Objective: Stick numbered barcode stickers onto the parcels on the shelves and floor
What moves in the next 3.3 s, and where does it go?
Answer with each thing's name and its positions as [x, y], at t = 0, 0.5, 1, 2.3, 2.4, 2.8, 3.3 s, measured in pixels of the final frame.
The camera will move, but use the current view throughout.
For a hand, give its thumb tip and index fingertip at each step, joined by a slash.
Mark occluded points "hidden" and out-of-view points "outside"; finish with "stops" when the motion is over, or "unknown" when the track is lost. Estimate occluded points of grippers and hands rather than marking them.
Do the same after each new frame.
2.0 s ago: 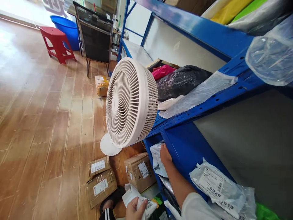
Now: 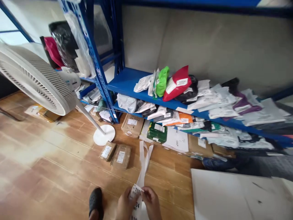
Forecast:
strip of numbered barcode stickers: [136, 202] [111, 182] [109, 188] [106, 178] [105, 177] [105, 173] [105, 175]
barcode sticker 7003: [137, 191] [114, 170] [119, 172] hidden hidden hidden hidden
barcode sticker 7004: [136, 205] [113, 176] hidden [107, 173] [106, 172] stops
barcode sticker 7019: [134, 217] [111, 182] hidden [106, 179] [106, 177] stops
barcode sticker 7020: hidden [110, 189] hidden [105, 183] [105, 181] [104, 180] [103, 178]
left hand: [137, 191]/[135, 196] [115, 174]/[113, 177] [114, 179]/[112, 182] [105, 173]/[106, 175] [106, 171]/[106, 174] stops
right hand: [140, 191]/[140, 192] [115, 168]/[115, 169] [120, 171]/[120, 172] [120, 169]/[121, 170] [119, 168]/[120, 169] [108, 168]/[109, 167] [107, 169]/[108, 170]

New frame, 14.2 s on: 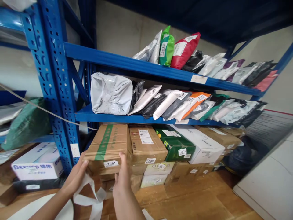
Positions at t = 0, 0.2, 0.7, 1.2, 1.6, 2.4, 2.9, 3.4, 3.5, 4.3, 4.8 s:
strip of numbered barcode stickers: [87, 193] [83, 193] [91, 195] [91, 179] [91, 184] [141, 217] hidden hidden hidden hidden hidden
small cardboard box with green tape stripe: [108, 149] [106, 154] [123, 150] [122, 152] [119, 144] [115, 141] stops
barcode sticker 7004: [111, 164] [107, 170] [119, 165] [118, 165] [117, 157] [115, 154] [115, 154] hidden hidden hidden hidden
left hand: [86, 159]/[91, 148] [78, 173]/[84, 155] [110, 159]/[110, 141] [111, 130]/[114, 126] [108, 135]/[110, 137] [148, 174]/[139, 185] unknown
right hand: [122, 153]/[120, 156] [129, 161]/[117, 162] [130, 168]/[118, 161] [132, 171]/[113, 163] [131, 158]/[115, 150] [156, 201]/[141, 195] unknown

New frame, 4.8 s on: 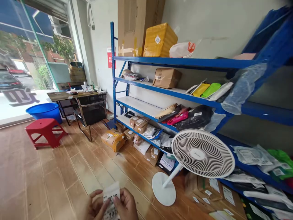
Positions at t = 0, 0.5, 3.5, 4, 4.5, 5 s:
strip of numbered barcode stickers: [112, 202] [93, 166] hidden hidden hidden outside
barcode sticker 7019: [111, 197] [93, 161] hidden hidden outside outside
barcode sticker 7020: hidden [92, 169] hidden hidden hidden outside
right hand: [115, 197]/[114, 198] [95, 157]/[101, 153] unknown

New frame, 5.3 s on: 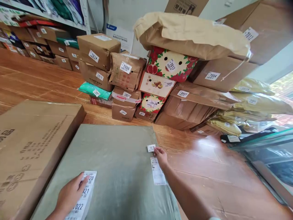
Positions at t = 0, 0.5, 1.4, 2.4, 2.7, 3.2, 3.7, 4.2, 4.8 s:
strip of numbered barcode stickers: [84, 196] [86, 192] outside hidden outside outside outside outside outside
barcode sticker 7019: [152, 148] [150, 131] stops
barcode sticker 7020: [90, 178] [89, 180] [84, 194] outside outside [53, 150] [65, 119] [63, 122] [65, 113]
left hand: [86, 177]/[85, 179] [86, 181]/[84, 181] [80, 191]/[84, 195] outside outside outside outside outside outside
right hand: [153, 147]/[155, 149] [152, 131]/[152, 132] [79, 197]/[81, 189] unknown

